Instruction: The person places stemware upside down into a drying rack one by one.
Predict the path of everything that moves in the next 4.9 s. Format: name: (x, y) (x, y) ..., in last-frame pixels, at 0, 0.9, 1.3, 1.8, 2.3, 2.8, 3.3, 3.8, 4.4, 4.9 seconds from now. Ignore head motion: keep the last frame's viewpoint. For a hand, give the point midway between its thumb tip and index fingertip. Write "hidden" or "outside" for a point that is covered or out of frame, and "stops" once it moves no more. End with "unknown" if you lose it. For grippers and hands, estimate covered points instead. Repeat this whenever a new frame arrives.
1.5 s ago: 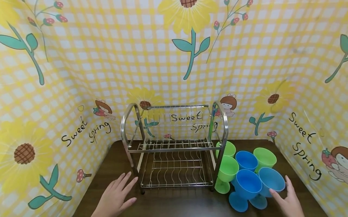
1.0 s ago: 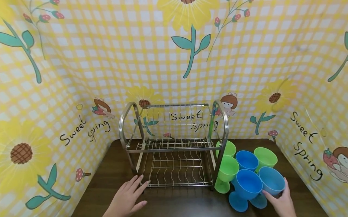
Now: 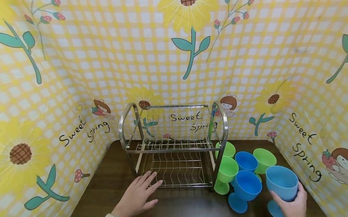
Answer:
light blue plastic goblet: (281, 187) (262, 191) (249, 194) (231, 198) (215, 198) (197, 203) (194, 203) (193, 201) (196, 189) (198, 186)
left hand: (155, 188) (171, 183) (175, 183) (179, 187) (184, 192) (182, 195) (183, 198) (182, 198) (177, 190) (180, 190)
right hand: (277, 183) (254, 188) (243, 191) (223, 199) (203, 197) (186, 201) (182, 200) (183, 200) (204, 190) (203, 185)

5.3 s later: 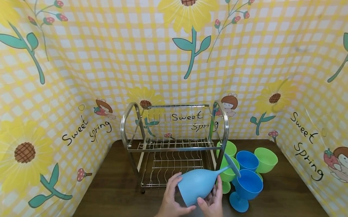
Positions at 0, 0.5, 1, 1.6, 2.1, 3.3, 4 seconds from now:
light blue plastic goblet: (201, 183) (204, 183) (207, 180) (204, 165) (200, 149) (200, 119) (197, 117)
left hand: (184, 189) (186, 192) (177, 184) (149, 171) (130, 168) (127, 157) (127, 156)
right hand: (203, 182) (205, 179) (207, 177) (202, 164) (196, 147) (195, 115) (192, 112)

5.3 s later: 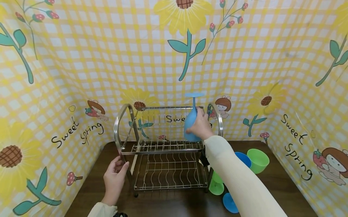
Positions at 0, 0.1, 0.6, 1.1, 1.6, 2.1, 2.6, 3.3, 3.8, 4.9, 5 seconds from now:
left hand: (120, 159) (120, 159) (120, 159) (120, 159) (121, 159) (120, 161) (120, 161) (129, 171) (157, 172) (201, 190) (201, 190)
right hand: (185, 118) (185, 118) (187, 120) (187, 122) (187, 122) (185, 123) (185, 147) (198, 171) (211, 178) (247, 180) (245, 180)

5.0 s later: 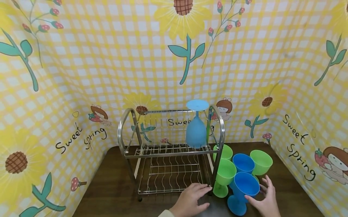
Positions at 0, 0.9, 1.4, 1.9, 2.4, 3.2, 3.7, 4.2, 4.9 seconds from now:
bright blue plastic goblet: (244, 191) (248, 188) (250, 189) (246, 196) (238, 205) (228, 208) (224, 209) (209, 197) (209, 196)
left hand: (204, 193) (208, 198) (213, 196) (210, 196) (210, 196) (206, 199) (202, 202) (184, 194) (182, 195)
right hand: (249, 182) (238, 188) (241, 188) (235, 193) (224, 198) (212, 201) (204, 203) (207, 194) (203, 193)

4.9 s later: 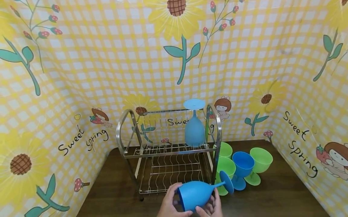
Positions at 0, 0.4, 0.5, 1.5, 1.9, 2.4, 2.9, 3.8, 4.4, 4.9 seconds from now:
bright blue plastic goblet: (200, 193) (201, 190) (202, 189) (204, 186) (204, 183) (197, 174) (192, 162) (182, 138) (170, 123) (165, 122)
left hand: (181, 193) (181, 191) (183, 191) (184, 189) (176, 188) (151, 175) (123, 172) (120, 163) (124, 163) (125, 164)
right hand: (202, 192) (202, 188) (203, 187) (203, 183) (204, 180) (197, 173) (190, 162) (179, 138) (166, 123) (161, 121)

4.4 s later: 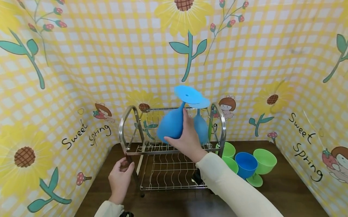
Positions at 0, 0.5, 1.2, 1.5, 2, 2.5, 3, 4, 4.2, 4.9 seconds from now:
bright blue plastic goblet: (173, 121) (169, 120) (170, 122) (170, 124) (169, 126) (170, 127) (171, 128) (174, 129) stops
left hand: (126, 160) (127, 161) (126, 162) (126, 161) (127, 161) (127, 161) (127, 161) (127, 166) (131, 167) (161, 177)
right hand: (169, 121) (164, 119) (166, 120) (166, 122) (164, 125) (165, 127) (167, 126) (183, 158) (191, 163) (236, 170)

